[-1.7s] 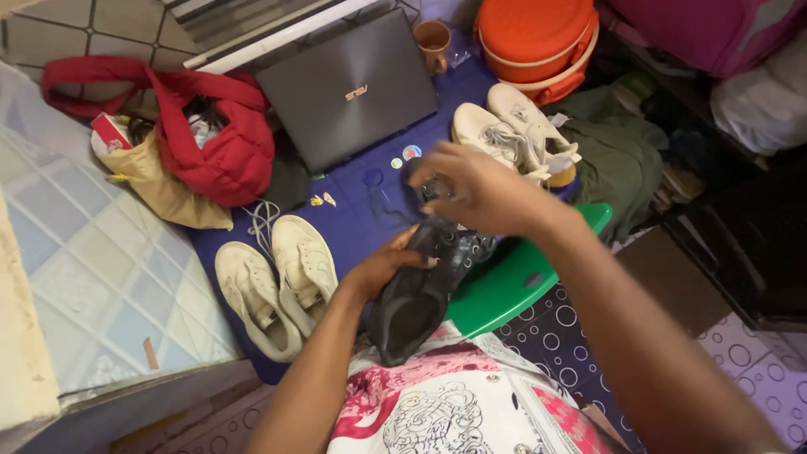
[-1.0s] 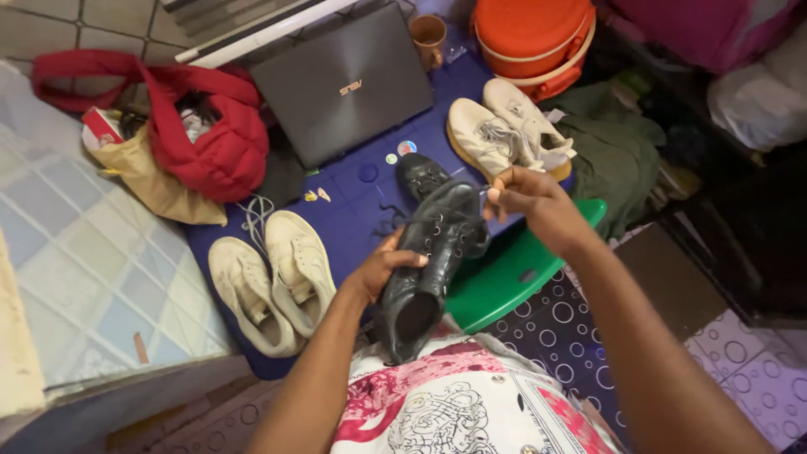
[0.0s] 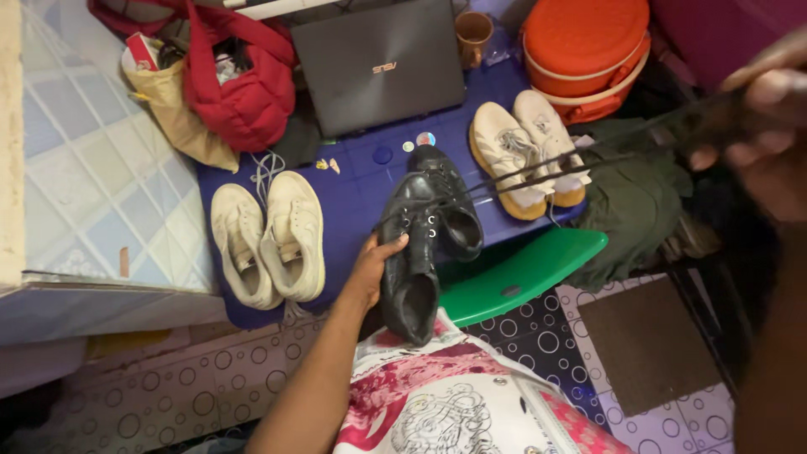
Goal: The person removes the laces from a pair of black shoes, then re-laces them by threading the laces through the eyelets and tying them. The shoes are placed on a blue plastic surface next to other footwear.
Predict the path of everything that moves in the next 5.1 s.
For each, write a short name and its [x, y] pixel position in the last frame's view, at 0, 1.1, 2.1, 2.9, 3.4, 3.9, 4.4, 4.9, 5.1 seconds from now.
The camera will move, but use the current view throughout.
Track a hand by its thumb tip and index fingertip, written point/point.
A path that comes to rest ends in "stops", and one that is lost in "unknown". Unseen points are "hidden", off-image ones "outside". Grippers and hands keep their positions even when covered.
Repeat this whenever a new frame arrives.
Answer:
black leather shoe: [411, 256] [379, 234] [379, 236] [379, 236] [379, 236] [379, 236] [379, 236] [376, 222] [379, 222]
black shoelace: [580, 161] [561, 208] [421, 194] [422, 211] [413, 209] [409, 197] [401, 185] stops
left hand: [405, 240]/[406, 227] [368, 222]/[363, 222] [408, 174]/[436, 189] [403, 151]/[412, 165] [399, 152]/[393, 152] [391, 142]/[390, 139] [381, 155]/[376, 146] [381, 249]/[355, 215] [383, 242]/[357, 209]
right hand: [761, 97]/[739, 95] [624, 141]/[608, 146] [426, 160]/[427, 153] [433, 239]/[424, 253] [429, 251]/[429, 258] [423, 237]/[423, 240] [414, 230]/[423, 224] [391, 252]/[405, 228] [397, 248]/[406, 243]

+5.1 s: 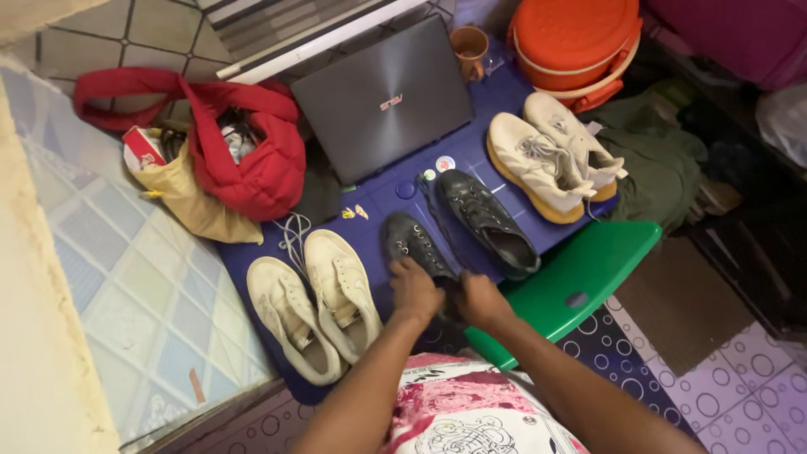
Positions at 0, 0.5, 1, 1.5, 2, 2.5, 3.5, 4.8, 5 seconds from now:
black leather shoe: [422, 262] [427, 262] [438, 276] stops
black leather shoe: [485, 223] [485, 223] [488, 232] [477, 246] [500, 257] [497, 260] [490, 263] [569, 282] [611, 289]
black shoelace: [473, 206] [473, 206] [473, 206] [473, 206] [487, 234] [489, 235] [486, 244] [562, 239] [599, 246]
left hand: [440, 291]/[404, 262] [428, 280]/[411, 262] [455, 284]/[437, 267] [508, 283]/[472, 269] [505, 308]/[488, 285] [495, 305]/[470, 270] [472, 287]/[461, 256] [563, 300]/[557, 259] [630, 308]/[602, 273]
right hand: [456, 293]/[462, 284] [460, 289]/[463, 279] [528, 270]/[539, 270] [530, 304]/[538, 290] [521, 297]/[526, 283] [523, 286]/[512, 270] [493, 284]/[511, 249] [631, 259]/[585, 258] [680, 274]/[631, 267]

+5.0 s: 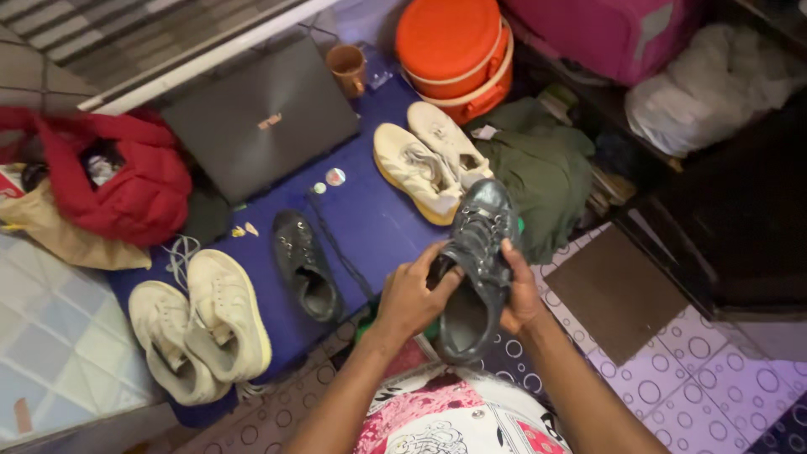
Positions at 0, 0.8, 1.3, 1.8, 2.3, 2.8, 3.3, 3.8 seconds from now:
black leather shoe: [477, 267] [486, 329] [453, 357] [432, 338] [431, 320] [433, 284] [438, 255] [442, 243]
black shoelace: [479, 232] [494, 300] [463, 323] [437, 309] [425, 287] [425, 248] [424, 230] [425, 214]
left hand: [456, 276]/[442, 249] [464, 280]/[465, 286] [402, 265]/[409, 259] [394, 329]/[397, 333] [412, 296]/[411, 292] [395, 240]/[400, 240] [353, 219]/[351, 204] [409, 237]/[404, 241]
right hand: [508, 243]/[475, 242] [523, 316]/[494, 298] [496, 354]/[470, 324] [471, 328]/[439, 308] [473, 296]/[437, 285] [465, 239]/[431, 246] [455, 219]/[422, 224] [454, 218]/[426, 225]

